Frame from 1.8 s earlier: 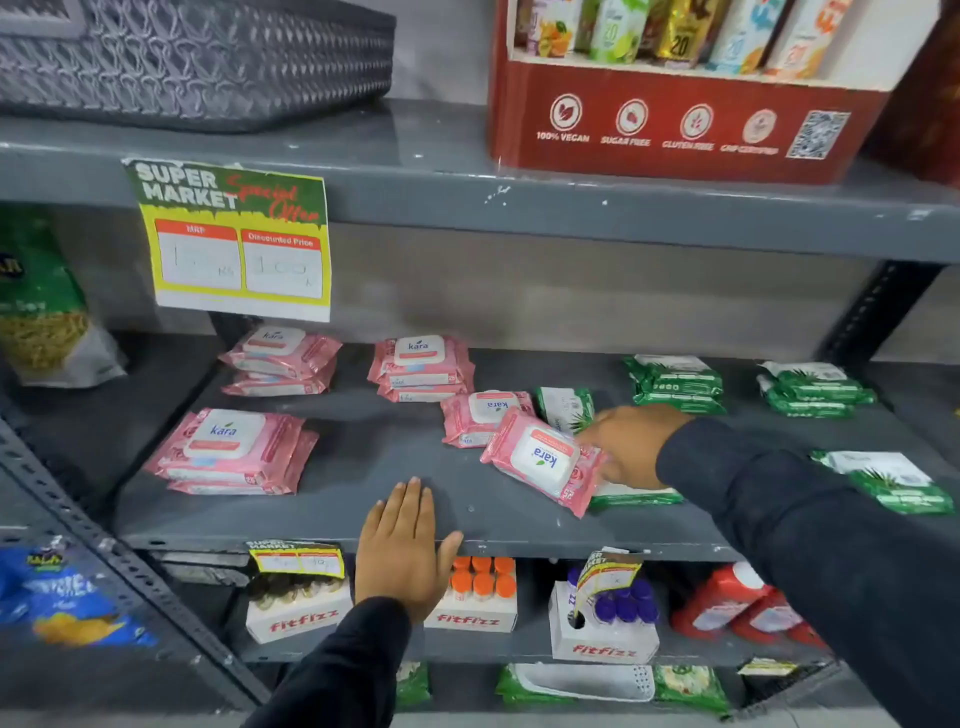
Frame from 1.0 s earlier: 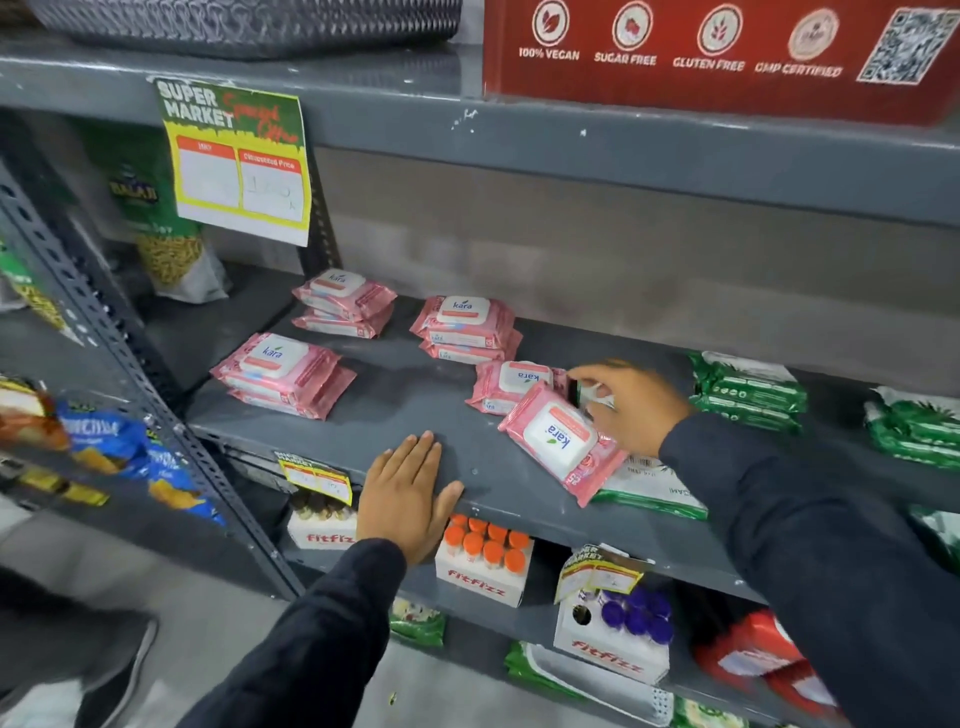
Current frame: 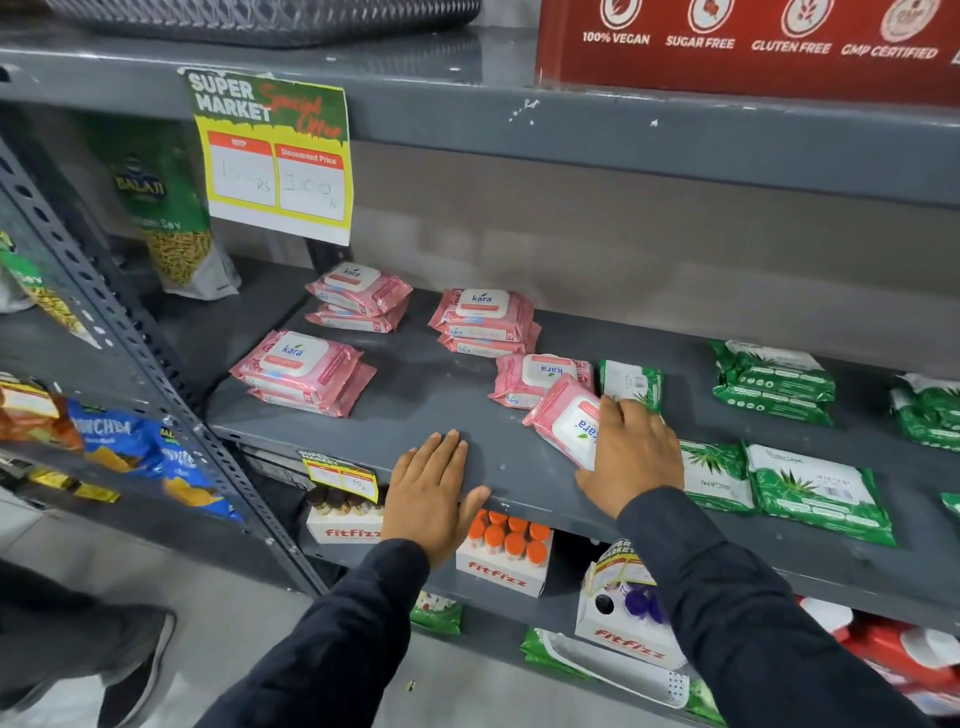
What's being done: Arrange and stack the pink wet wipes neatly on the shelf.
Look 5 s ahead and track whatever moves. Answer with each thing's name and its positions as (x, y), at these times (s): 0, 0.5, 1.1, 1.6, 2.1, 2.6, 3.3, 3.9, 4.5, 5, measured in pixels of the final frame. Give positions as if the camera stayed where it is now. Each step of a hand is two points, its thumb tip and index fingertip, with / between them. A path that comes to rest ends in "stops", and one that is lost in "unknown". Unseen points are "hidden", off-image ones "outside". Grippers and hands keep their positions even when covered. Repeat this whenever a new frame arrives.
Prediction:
pink Kara wet wipes pack: (579, 426) (577, 428) (558, 408) (452, 400) (437, 408) (437, 410) (424, 396) (422, 407) (423, 418) (423, 418)
left hand: (482, 483)/(457, 452) (481, 484)/(455, 453) (480, 498)/(456, 459) (478, 500)/(453, 458) (478, 497)/(453, 461) (467, 501)/(446, 472) (469, 506)/(446, 471) (465, 506)/(445, 471) stops
right hand: (582, 467)/(607, 397) (578, 475)/(620, 397) (557, 444)/(574, 386) (458, 434)/(473, 373) (456, 431)/(444, 370) (470, 396)/(416, 405) (419, 412)/(451, 374) (435, 369)/(476, 348) (557, 418)/(546, 364) (553, 401)/(556, 335)

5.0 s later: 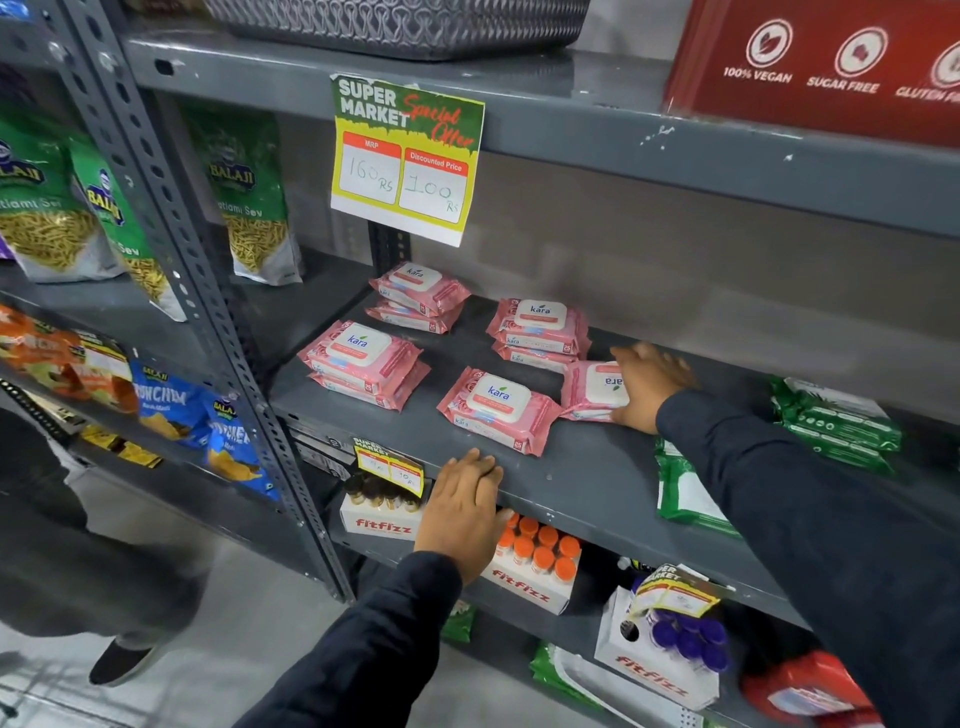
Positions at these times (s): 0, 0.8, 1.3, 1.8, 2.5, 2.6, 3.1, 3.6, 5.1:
pink Kara wet wipes pack: (603, 390) (522, 359) (489, 381) (504, 372) (506, 391) (496, 391) (503, 380) (504, 383) (509, 387)
left hand: (505, 513)/(491, 475) (507, 511)/(492, 476) (503, 511)/(492, 475) (504, 511)/(492, 474) (503, 510)/(492, 472) (504, 511)/(492, 472) (507, 507)/(495, 467) (508, 509)/(496, 468) (501, 483)/(504, 468)
right hand: (607, 418)/(615, 354) (516, 391)/(538, 328) (497, 414)/(512, 340) (494, 386)/(517, 331) (531, 411)/(500, 363) (519, 417)/(504, 359) (491, 409)/(526, 371) (497, 415)/(529, 335) (558, 349)/(557, 297)

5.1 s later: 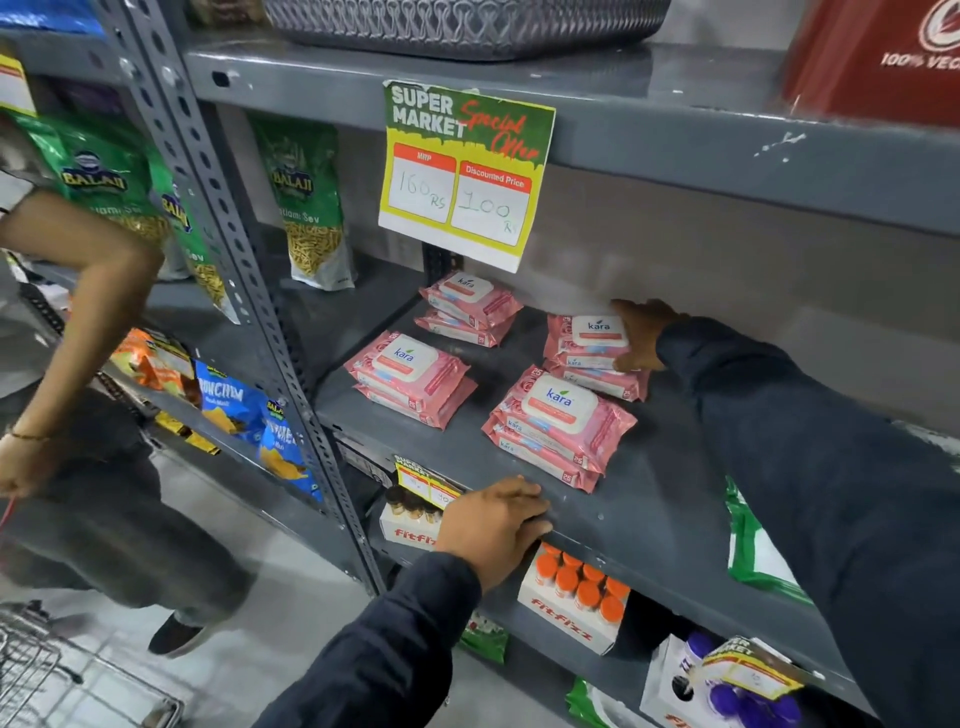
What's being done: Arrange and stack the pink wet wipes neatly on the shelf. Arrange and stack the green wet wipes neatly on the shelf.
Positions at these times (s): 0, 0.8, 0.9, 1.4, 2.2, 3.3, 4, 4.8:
green aloe wet wipes pack: (762, 551) (762, 551) (762, 551) (762, 551) (762, 551) (762, 551) outside outside
left hand: (546, 517)/(549, 500) (539, 523)/(538, 504) (544, 533)/(536, 506) (674, 565)/(652, 513) (689, 571)/(652, 513) (692, 572)/(655, 516) (697, 574)/(661, 516) (685, 570)/(650, 518)
right hand: (615, 370)/(616, 312) (663, 367)/(689, 293) (699, 390)/(716, 319) (852, 551)/(830, 481) outside outside (845, 625)/(852, 508) outside

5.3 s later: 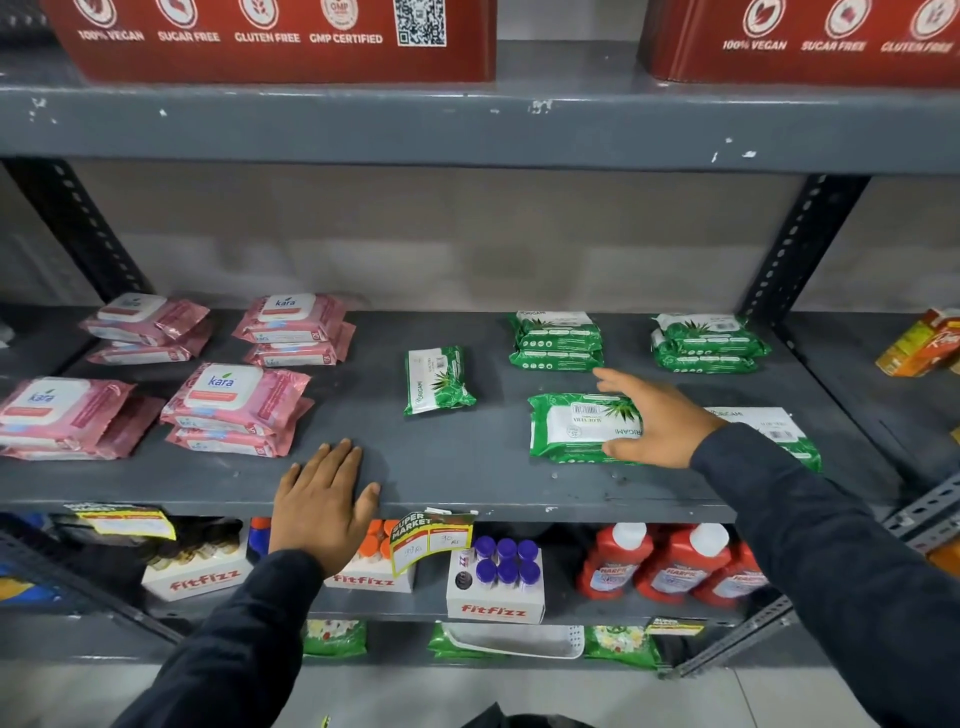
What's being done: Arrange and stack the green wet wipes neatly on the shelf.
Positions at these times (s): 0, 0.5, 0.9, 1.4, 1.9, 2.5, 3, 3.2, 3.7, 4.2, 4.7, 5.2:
green aloe wet wipes pack: (437, 380) (437, 380) (437, 380) (437, 380) (438, 380) (433, 378) (638, 357) (724, 388) (743, 420) (755, 426) (759, 438) (753, 429)
left hand: (371, 481)/(354, 453) (371, 483)/(355, 456) (372, 483)/(355, 455) (372, 483)/(354, 452) (373, 485)/(357, 456) (365, 486)/(349, 449) (404, 479)/(390, 442) (453, 468)/(438, 438) (460, 471)/(436, 441) stops
right hand: (604, 451)/(597, 369) (576, 419)/(591, 358) (627, 431)/(547, 412) (588, 456)/(583, 390) (427, 399)/(453, 369) (407, 407)/(459, 349) (622, 399)/(677, 324) (722, 426)/(757, 348) (785, 459)/(749, 386) (750, 437)/(772, 360) (819, 436)/(722, 400) (758, 443)/(754, 383)

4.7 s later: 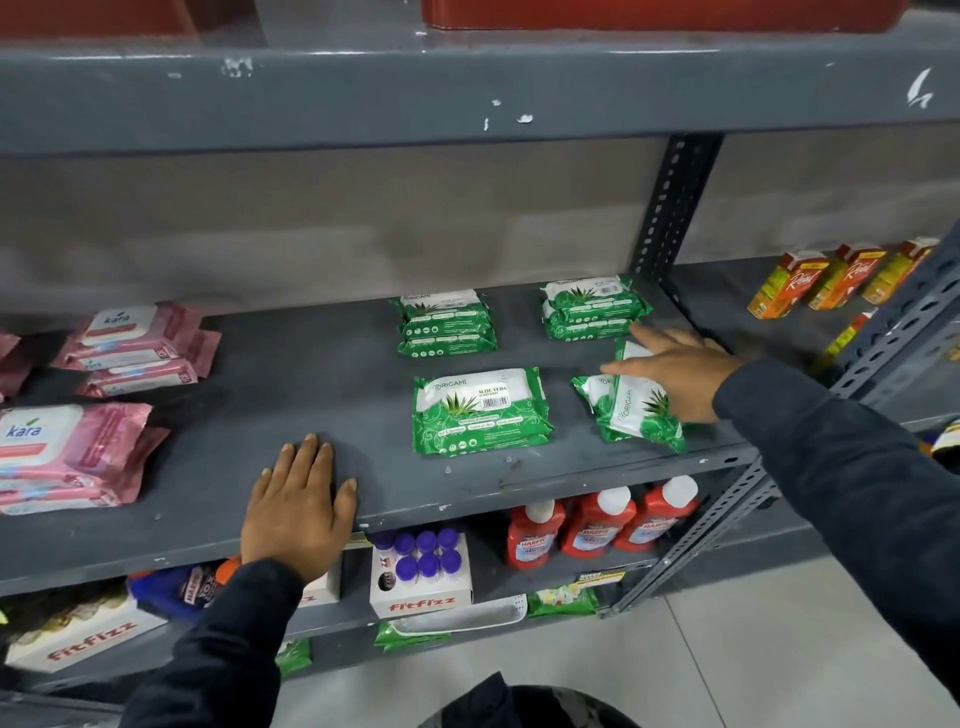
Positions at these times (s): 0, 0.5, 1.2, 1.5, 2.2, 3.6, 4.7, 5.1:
left hand: (348, 480)/(324, 453) (347, 477)/(323, 448) (348, 479)/(324, 452) (349, 478)/(324, 449) (347, 480)/(325, 453) (398, 428)/(392, 410) (650, 445)/(624, 396) (255, 394)/(227, 366)
right hand: (692, 391)/(606, 366) (642, 404)/(637, 344) (621, 433)/(627, 342) (662, 432)/(619, 342) (644, 375)/(678, 277) (563, 470)/(570, 416) (662, 368)/(655, 336) (637, 382)/(638, 362)

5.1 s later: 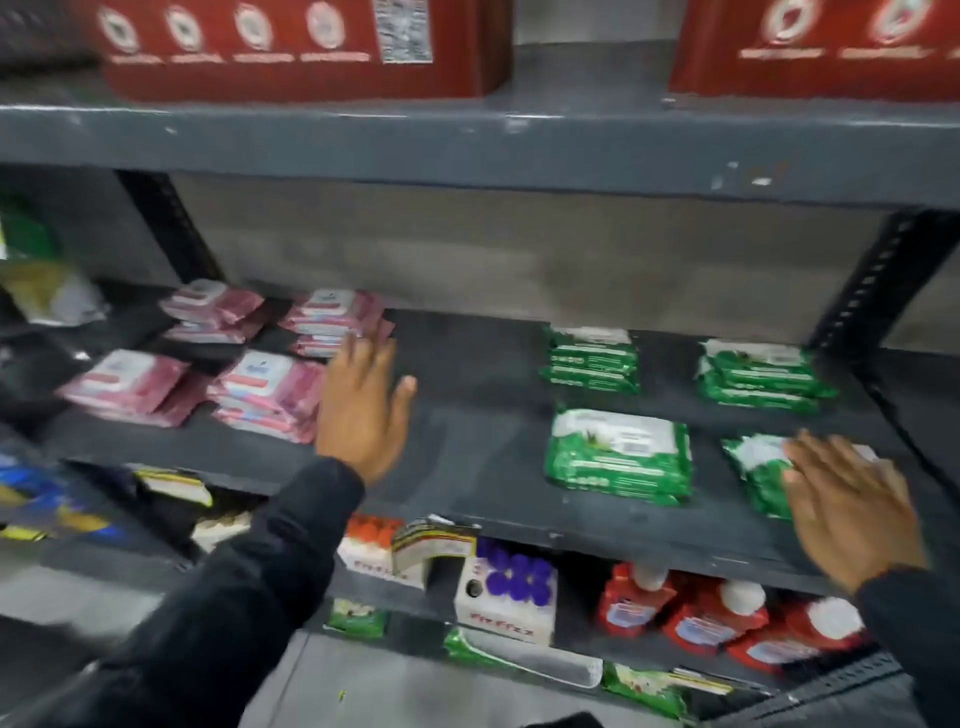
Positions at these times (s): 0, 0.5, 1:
left hand: (408, 381)/(390, 353) (321, 394)/(303, 372) (156, 346)/(123, 339)
right hand: (791, 466)/(793, 444) (541, 443)/(567, 416) (549, 412)/(570, 362)

